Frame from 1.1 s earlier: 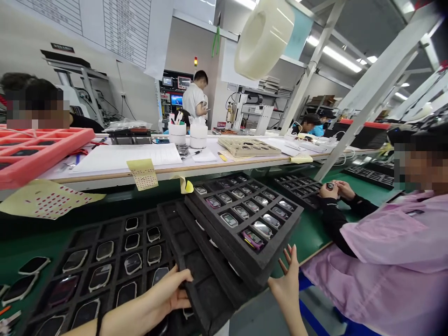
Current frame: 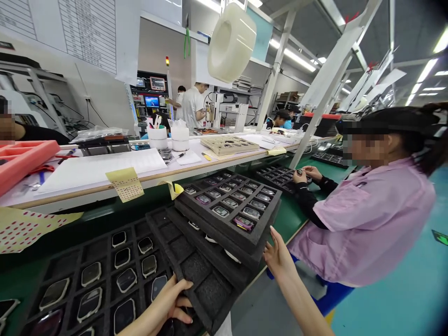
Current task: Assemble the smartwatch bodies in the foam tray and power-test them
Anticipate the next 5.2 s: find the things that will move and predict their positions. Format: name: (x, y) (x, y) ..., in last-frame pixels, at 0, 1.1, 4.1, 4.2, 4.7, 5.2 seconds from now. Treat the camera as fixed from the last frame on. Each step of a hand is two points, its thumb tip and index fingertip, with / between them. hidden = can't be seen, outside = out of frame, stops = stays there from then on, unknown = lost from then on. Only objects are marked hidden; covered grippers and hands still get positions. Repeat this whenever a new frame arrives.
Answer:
black foam grid tray: (190, 263) (193, 262) (123, 335) (121, 330) (121, 319) (121, 319)
silver smartwatch body: hidden hidden (56, 293) (56, 293) (56, 293) (99, 270)
right hand: (268, 228)/(265, 227) (264, 231)/(260, 231) (209, 272)/(215, 243) (201, 268)/(208, 242) (138, 275)/(128, 261) (129, 242)/(124, 243)

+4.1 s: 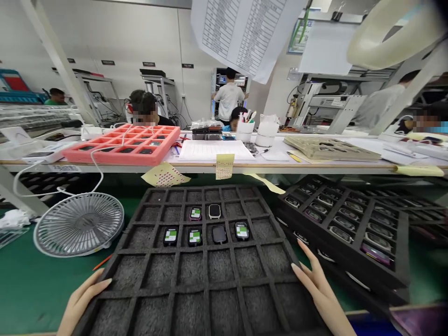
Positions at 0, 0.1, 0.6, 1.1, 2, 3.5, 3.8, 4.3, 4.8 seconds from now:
black foam grid tray: (203, 266) (202, 262) (202, 255) stops
silver smartwatch body: (214, 211) (214, 211) (214, 211) (209, 216) (187, 202) (189, 212) stops
black smartwatch body: (219, 234) (219, 234) (219, 234) (219, 234) (204, 232) (218, 212) stops
right hand: (297, 263)/(299, 242) (284, 255)/(287, 237) (235, 231)/(227, 218) (217, 207)/(213, 206) (201, 238)/(196, 232) (214, 215)/(216, 201) stops

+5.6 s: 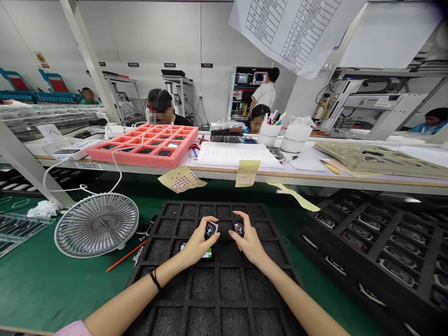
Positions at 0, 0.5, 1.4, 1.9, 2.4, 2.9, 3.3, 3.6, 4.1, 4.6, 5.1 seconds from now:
black smartwatch body: (239, 228) (239, 227) (231, 225) stops
left hand: (218, 233)/(217, 222) (217, 227)/(217, 217) (217, 228)/(218, 217) (217, 227)/(220, 218) (215, 225)/(220, 220) (218, 229)/(220, 221) (216, 226)/(220, 220) (216, 223)/(220, 220) (219, 230)/(219, 218) (216, 225)/(218, 217) (216, 227)/(218, 217)
right hand: (231, 231)/(233, 214) (229, 226)/(235, 222) (229, 227)/(228, 218) (230, 224)/(228, 219) (232, 221)/(228, 219) (230, 225)/(226, 218) (230, 225)/(228, 219) (234, 221)/(229, 218) (232, 223)/(228, 218) (229, 228)/(227, 217) (232, 224)/(229, 217)

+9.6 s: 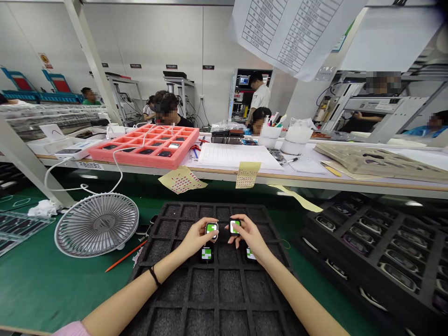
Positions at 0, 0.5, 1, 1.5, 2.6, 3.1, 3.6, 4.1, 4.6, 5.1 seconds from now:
silver smartwatch body: (212, 230) (215, 232) (214, 225) (213, 225) (213, 227) (206, 226) (209, 224) (223, 222) stops
left hand: (219, 232)/(218, 223) (218, 229)/(220, 223) (218, 233)/(215, 213) (218, 232)/(215, 214) (216, 230)/(215, 216) (213, 230)/(213, 220) (216, 232)/(215, 216) (212, 226)/(215, 216) (187, 234)/(192, 229) (179, 265)/(187, 246)
right hand: (232, 224)/(231, 219) (230, 227)/(230, 220) (230, 230)/(228, 213) (230, 229)/(230, 213) (233, 223)/(231, 216) (233, 223)/(231, 215) (233, 220)/(235, 214) (234, 223)/(231, 217) (209, 237)/(203, 217) (209, 237)/(200, 216)

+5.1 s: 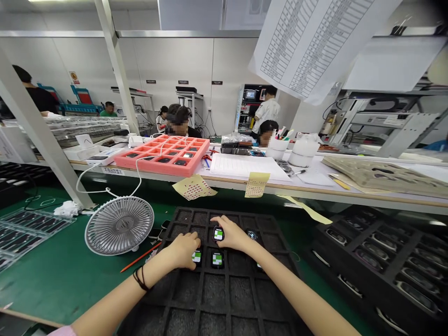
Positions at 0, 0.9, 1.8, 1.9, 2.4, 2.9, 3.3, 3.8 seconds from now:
purple smartwatch body: (218, 234) (237, 231) (240, 238) stops
dark smartwatch body with green display: (197, 256) (222, 231) (222, 240) stops
left hand: (191, 267)/(199, 250) (227, 239)/(223, 226) (224, 232)/(226, 232) (225, 234)/(225, 232) (228, 238)/(226, 232) (225, 235)/(226, 232) stops
right hand: (220, 242)/(211, 222) (240, 242)/(238, 221) (242, 232)/(237, 229) stops

